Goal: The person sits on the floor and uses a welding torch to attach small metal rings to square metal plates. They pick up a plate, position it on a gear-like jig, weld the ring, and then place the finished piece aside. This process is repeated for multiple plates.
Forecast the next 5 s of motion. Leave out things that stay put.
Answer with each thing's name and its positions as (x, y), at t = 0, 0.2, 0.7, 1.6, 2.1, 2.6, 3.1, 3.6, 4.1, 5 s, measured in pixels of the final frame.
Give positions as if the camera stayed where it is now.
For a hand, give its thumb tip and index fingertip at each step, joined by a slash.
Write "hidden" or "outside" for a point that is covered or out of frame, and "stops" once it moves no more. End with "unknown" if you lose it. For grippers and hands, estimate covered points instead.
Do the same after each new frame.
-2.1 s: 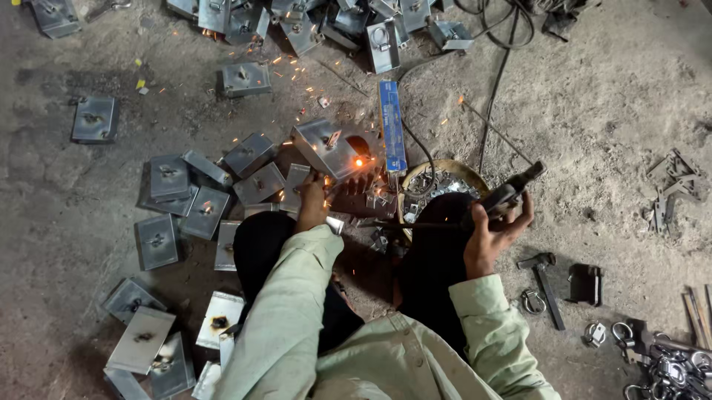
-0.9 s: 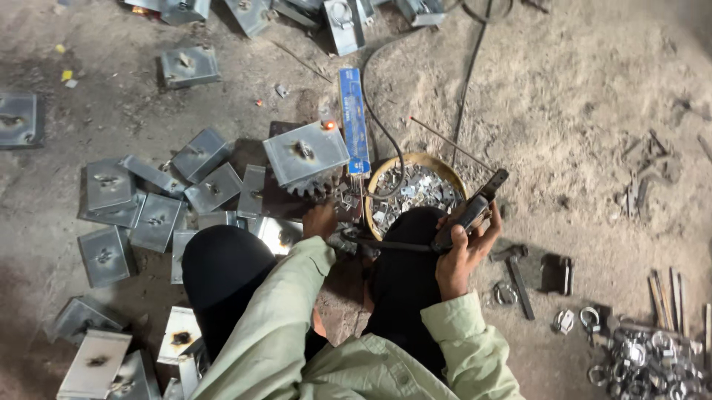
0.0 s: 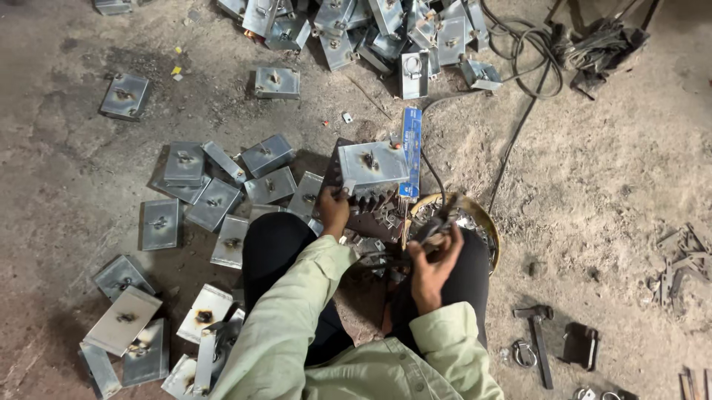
welding electrode holder: (436, 226) (411, 227) (397, 228) (392, 233) (392, 233) (385, 229) (478, 222) (511, 245) (513, 249) (418, 242)
square metal box plate: (373, 164) (373, 164) (373, 164) (373, 164) (373, 164) (373, 164) (373, 164) (378, 161) (368, 181) (363, 161)
small metal tab: (344, 193) (343, 189) (349, 192) (348, 190) (349, 187) (350, 185) (352, 183) (352, 183) (386, 206) (334, 133)
left hand: (345, 189)/(338, 190) (345, 187)/(339, 193) (343, 188)/(343, 189) (345, 189)/(343, 189) (341, 189)/(337, 189) (343, 187)/(340, 189) (344, 186)/(339, 187) (352, 154)/(335, 137) (338, 198)/(344, 199) (354, 193)/(351, 182)
right hand: (412, 243)/(450, 221) (390, 248)/(426, 223) (380, 248)/(416, 222) (374, 248)/(410, 219) (372, 246)/(407, 216) (368, 243)/(396, 212) (496, 234)/(477, 213) (537, 256)/(511, 239) (537, 257)/(507, 239) (399, 261)/(431, 234)

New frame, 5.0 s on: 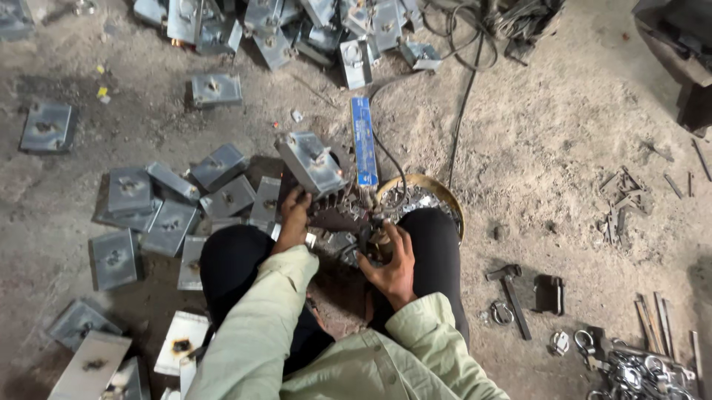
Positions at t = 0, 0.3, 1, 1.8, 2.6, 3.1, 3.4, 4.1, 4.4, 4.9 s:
welding electrode holder: (376, 233) (373, 236) (374, 232) (375, 236) (438, 213) (445, 207) (447, 207) (462, 190) (483, 193) (496, 211)
square metal box plate: (310, 163) (309, 164) (314, 165) (315, 165) (309, 162) (269, 3) hidden hidden hidden hidden
left hand: (311, 196)/(306, 185) (311, 195)/(306, 184) (314, 196)/(318, 193) (315, 199)/(315, 190) (309, 193)/(311, 187) (240, 39)/(258, 39) (178, 71)/(156, 55) (200, 266)/(193, 265) (215, 201)/(208, 195) (189, 175)/(175, 173)
right hand: (361, 255)/(386, 223) (358, 253)/(382, 219) (361, 251)/(377, 217) (363, 248)/(381, 217) (428, 228)/(451, 204) (441, 226)/(458, 199) (450, 221)/(461, 195) (484, 203)/(467, 192) (508, 204)/(481, 198) (522, 227)/(501, 218)

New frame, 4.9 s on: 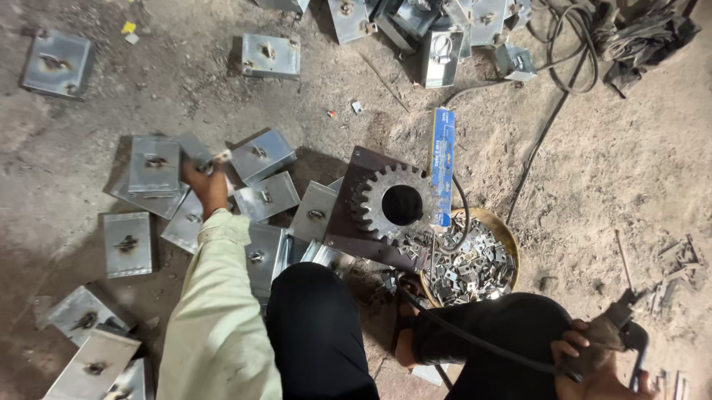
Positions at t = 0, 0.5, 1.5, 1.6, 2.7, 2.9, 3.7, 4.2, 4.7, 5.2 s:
welding electrode holder: (604, 331) (570, 332) (579, 335) (583, 337) (576, 332) (571, 342) (450, 301) (434, 311) stops
square metal box plate: (200, 153) (393, 177) (410, 207) stops
left hand: (220, 161)/(203, 157) (350, 149)/(345, 137) (368, 251)/(364, 248) (373, 256)/(373, 240) (356, 227)/(352, 225) (351, 220)/(344, 217) (358, 222)/(352, 219) (355, 222)/(356, 229) (359, 222)/(357, 226) (376, 275)/(375, 259)
right hand: (640, 369)/(609, 341) (605, 357)/(574, 313) (621, 371)/(576, 314) (623, 371)/(576, 315) (606, 367)/(569, 316) (589, 376)/(570, 321) (424, 318)/(464, 294) (404, 333)/(454, 295) (403, 325)/(447, 287) (409, 324)/(451, 288)

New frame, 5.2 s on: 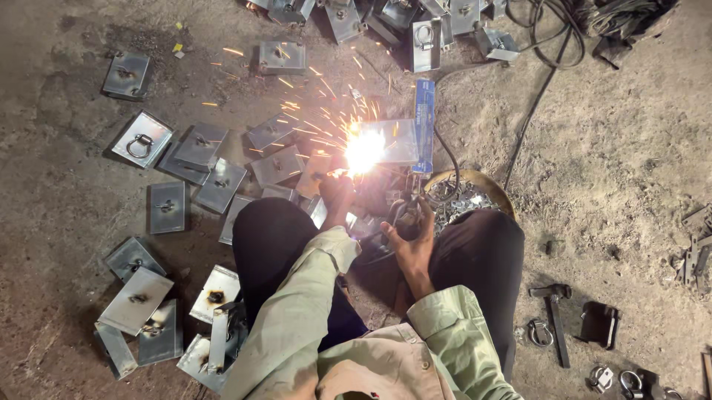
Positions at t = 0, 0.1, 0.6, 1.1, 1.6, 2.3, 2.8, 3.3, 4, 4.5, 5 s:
welding electrode holder: (406, 214) (408, 213) (399, 214) (458, 201) (446, 211) (438, 213) (422, 209) (411, 211) (410, 214) (415, 213) (463, 194)
square metal box plate: (386, 143) (386, 143) (386, 143) (386, 143) (388, 139) (377, 145) (358, 133) (359, 130) (370, 131) (370, 131) (367, 137)
small metal tab: hidden hidden hidden (361, 161) (370, 161) (412, 175) (398, 151) hidden hidden hidden (408, 127)
left hand: (367, 205)/(368, 196) (367, 207)/(370, 200) (346, 173)/(336, 169) (345, 165)/(345, 167) (348, 121)/(329, 108) (350, 153)/(355, 144) (340, 150)/(339, 141) (355, 162)/(347, 139) (353, 167)/(352, 158) (352, 164)/(351, 155) (370, 167)/(372, 167)
right hand: (385, 227)/(419, 198) (387, 227)/(418, 197) (378, 227)/(407, 195) (453, 206)/(452, 197) (459, 211)/(439, 201) (447, 210)/(442, 204) (401, 232)/(443, 196) (394, 230)/(427, 192) (394, 231)/(422, 194) (397, 231)/(430, 196) (434, 209)/(478, 195)

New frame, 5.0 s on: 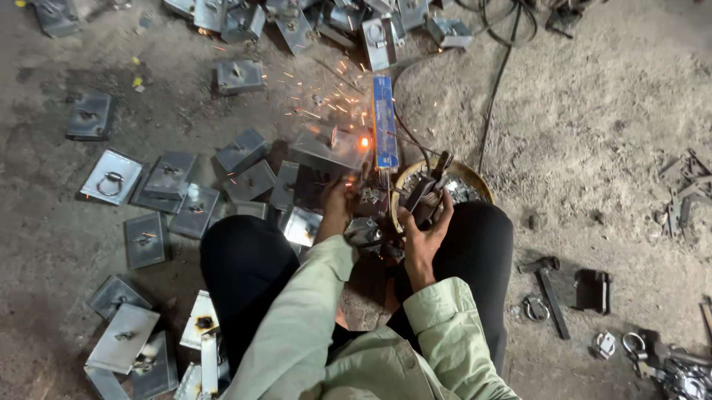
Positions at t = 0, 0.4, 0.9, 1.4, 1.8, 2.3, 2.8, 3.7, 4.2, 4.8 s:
welding electrode holder: (427, 191) (440, 192) (433, 184) (437, 185) (417, 187) (412, 192) (400, 200) (375, 216) stops
square metal box plate: (329, 149) (346, 142) stops
small metal tab: (366, 133) (368, 114) (368, 114) (368, 114) (368, 114) (368, 114) (368, 114) (368, 114) hidden hidden
small metal tab: hidden hidden hidden (355, 181) (313, 165) (321, 162) (331, 164) (332, 166) hidden hidden
left hand: (344, 175)/(346, 174) (361, 192)/(360, 195) (363, 198)/(361, 190) (365, 179)/(359, 175) (314, 169)/(317, 170) (323, 166)/(311, 167) (331, 168)/(331, 171) (328, 170)/(332, 177) (334, 181)/(327, 179) (329, 170)/(324, 172)
right hand: (401, 210)/(442, 189) (416, 206)/(456, 188) (412, 201)/(449, 181) (414, 207)/(449, 187) (397, 214)/(430, 187) (396, 219)/(428, 191) (382, 223)/(417, 193) (353, 238)/(386, 201) (350, 236)/(381, 199) (353, 233)/(381, 196)

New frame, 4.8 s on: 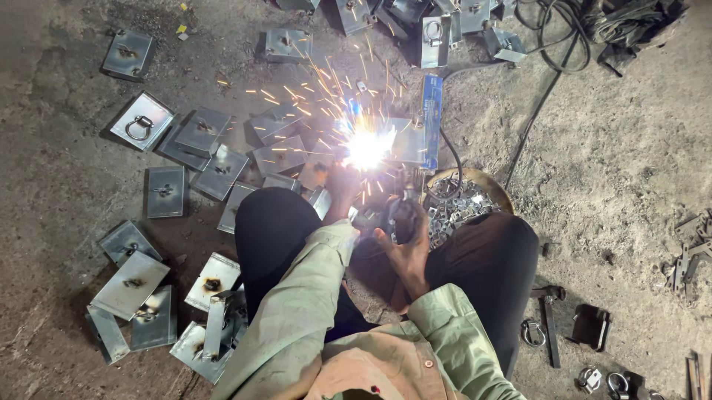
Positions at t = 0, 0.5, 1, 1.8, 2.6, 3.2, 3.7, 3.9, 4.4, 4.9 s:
welding electrode holder: (400, 217) (415, 211) (462, 203) (459, 197) (415, 209) (414, 209) (420, 210) (422, 208) (455, 197) (466, 196)
square metal box plate: (394, 140) (394, 140) (390, 140) (381, 142) (369, 128) (374, 124) (378, 127) (377, 127) (369, 124) (386, 120)
small metal tab: hidden (359, 159) (359, 160) (387, 167) (392, 148) hidden hidden hidden hidden hidden
left hand: (353, 163)/(347, 164) (350, 162)/(351, 167) (342, 144)/(327, 146) (338, 146)/(344, 147) (353, 154)/(352, 142) (359, 161)/(359, 147) (358, 160)/(357, 147) (358, 162)/(358, 149) (358, 156)/(360, 150) (369, 133)/(372, 127)
right hand: (377, 231)/(412, 200) (390, 223)/(433, 196) (439, 214)/(473, 204) (432, 212)/(469, 202) (397, 230)/(432, 194) (400, 225)/(426, 192) (402, 227)/(433, 191) (403, 226)/(437, 190) (426, 213)/(473, 197) (439, 208)/(477, 198)

